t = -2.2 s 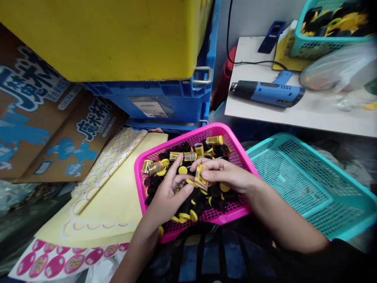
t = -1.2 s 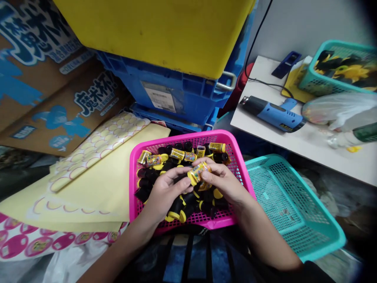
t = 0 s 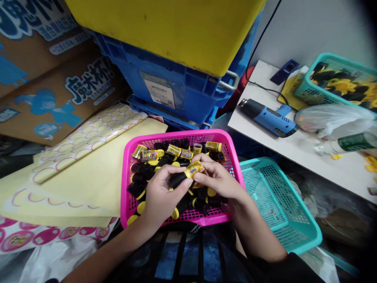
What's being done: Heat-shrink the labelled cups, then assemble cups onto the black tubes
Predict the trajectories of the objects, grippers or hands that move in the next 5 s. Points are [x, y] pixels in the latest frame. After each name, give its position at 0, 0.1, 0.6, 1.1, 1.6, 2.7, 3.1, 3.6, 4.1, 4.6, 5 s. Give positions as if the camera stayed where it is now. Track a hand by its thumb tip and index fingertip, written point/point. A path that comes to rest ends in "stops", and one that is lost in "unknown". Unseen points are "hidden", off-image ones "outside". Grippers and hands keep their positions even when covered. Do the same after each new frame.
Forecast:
black tube with yellow cap: [176, 180] [177, 180] [176, 175] [177, 178] [179, 177] [180, 173] [183, 182] [184, 191] [182, 180] [182, 171] [185, 174]
yellow printed label sleeve: [193, 169] [193, 169] [195, 166] [192, 170] [196, 171] [197, 168] [203, 179] [205, 189] [193, 169] [187, 157] [191, 163]
left hand: [189, 179]/[186, 172] [188, 177]/[184, 170] [179, 171]/[179, 162] [185, 177]/[186, 167] [188, 177]/[187, 166] [193, 176]/[187, 164] [192, 187]/[191, 175] [197, 203]/[198, 179] unknown
right hand: [193, 177]/[193, 180] [192, 179]/[193, 181] [196, 171]/[190, 172] [197, 168]/[194, 176] [195, 175]/[190, 173] [193, 177]/[194, 174] [195, 190]/[193, 167] [198, 200]/[207, 173] [187, 184]/[189, 166] [188, 170]/[183, 159] [185, 175]/[185, 172]

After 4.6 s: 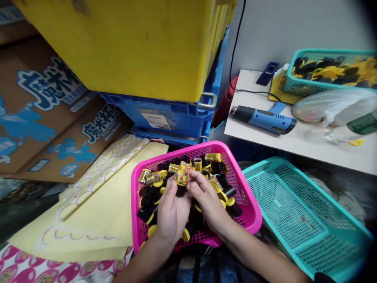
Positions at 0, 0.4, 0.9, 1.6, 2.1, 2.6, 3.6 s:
black tube with yellow cap: [181, 189] [183, 192] [185, 191] [184, 191] [184, 192] [190, 190] [192, 194]
yellow printed label sleeve: [184, 175] [188, 180] [199, 183] [200, 189] [198, 189] [196, 189] [187, 195]
left hand: [176, 178]/[181, 175] [178, 184]/[183, 181] [184, 186]/[186, 185] [182, 188]/[187, 183] [178, 187]/[185, 186] [181, 183]/[185, 182] [181, 187]/[183, 191]
right hand: [184, 188]/[183, 177] [184, 193]/[186, 189] [191, 197]/[190, 177] [189, 202]/[188, 181] [194, 206]/[194, 174] [185, 200]/[188, 180] [185, 203]/[184, 183]

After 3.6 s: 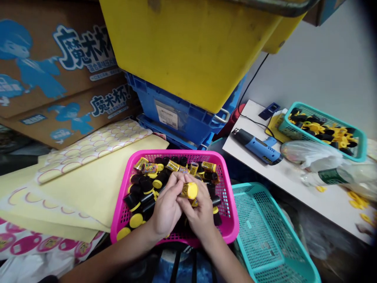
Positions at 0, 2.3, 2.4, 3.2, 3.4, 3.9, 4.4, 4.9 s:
black tube with yellow cap: hidden hidden hidden hidden hidden [198, 180] [194, 189] [192, 187]
left hand: [184, 181]/[183, 186] [173, 171]/[174, 169] [173, 175]/[175, 172] [177, 179]/[175, 167] [169, 175]/[169, 168] [175, 181]/[173, 176] [178, 185]/[174, 183] [180, 189]/[182, 169]

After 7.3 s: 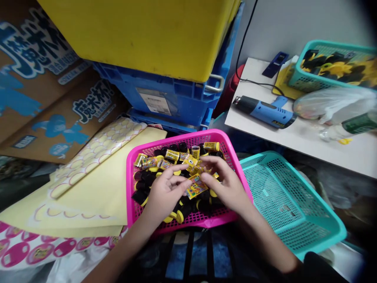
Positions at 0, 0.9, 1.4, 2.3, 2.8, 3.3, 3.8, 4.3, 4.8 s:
yellow printed label sleeve: [196, 186] [164, 164] [171, 175] [178, 184] [156, 193] [131, 202] [132, 193] [132, 185] [132, 185]
black tube with yellow cap: hidden hidden [191, 171] [185, 184] [160, 192] [134, 201] [136, 192] [138, 186] [138, 186]
left hand: [193, 180]/[188, 168] [159, 163]/[155, 160] [168, 172]/[171, 170] [185, 189]/[183, 179] unknown
right hand: [202, 176]/[199, 165] [180, 192]/[182, 183] [194, 177]/[194, 165] [193, 179]/[182, 171] unknown

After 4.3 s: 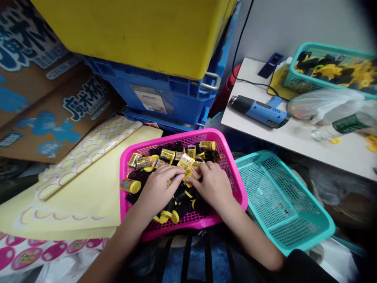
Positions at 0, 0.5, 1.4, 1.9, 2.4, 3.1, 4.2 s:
yellow printed label sleeve: hidden [201, 175] [181, 166] [166, 171] [171, 178] [172, 174] [171, 179]
black tube with yellow cap: hidden hidden hidden hidden [194, 166] [188, 172] [179, 178]
left hand: [183, 176]/[187, 176] [187, 168]/[183, 172] [189, 175]/[179, 155] [167, 167]/[161, 162] [172, 174]/[167, 167] [169, 173]/[173, 165] [182, 187]/[178, 173]
right hand: [191, 175]/[200, 173] [209, 176]/[205, 180] [184, 169]/[189, 158] [176, 196]/[171, 194] [200, 167]/[200, 161] [191, 171]/[191, 166] [186, 174]/[171, 164]

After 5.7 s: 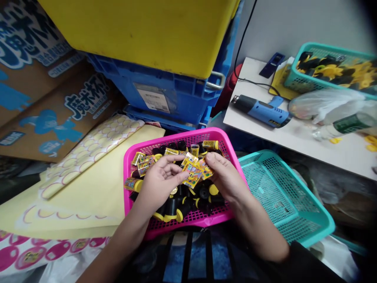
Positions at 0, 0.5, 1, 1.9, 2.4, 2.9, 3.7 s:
yellow printed label sleeve: [193, 173] [192, 166] [158, 158] [167, 174] [177, 181] [176, 184] [181, 180]
black tube with yellow cap: hidden hidden hidden [204, 165] [196, 180] [194, 179] [193, 179]
left hand: [189, 173]/[183, 160] [191, 169]/[183, 150] [156, 153]/[151, 152] [168, 170]/[167, 168] [178, 177]/[180, 172] [177, 178]/[183, 173] [183, 176]/[186, 169]
right hand: [205, 156]/[206, 167] [200, 157]/[194, 163] [179, 173]/[182, 178] [209, 173]/[205, 161] [200, 184]/[194, 172] [196, 183]/[195, 172] [190, 175]/[194, 174]

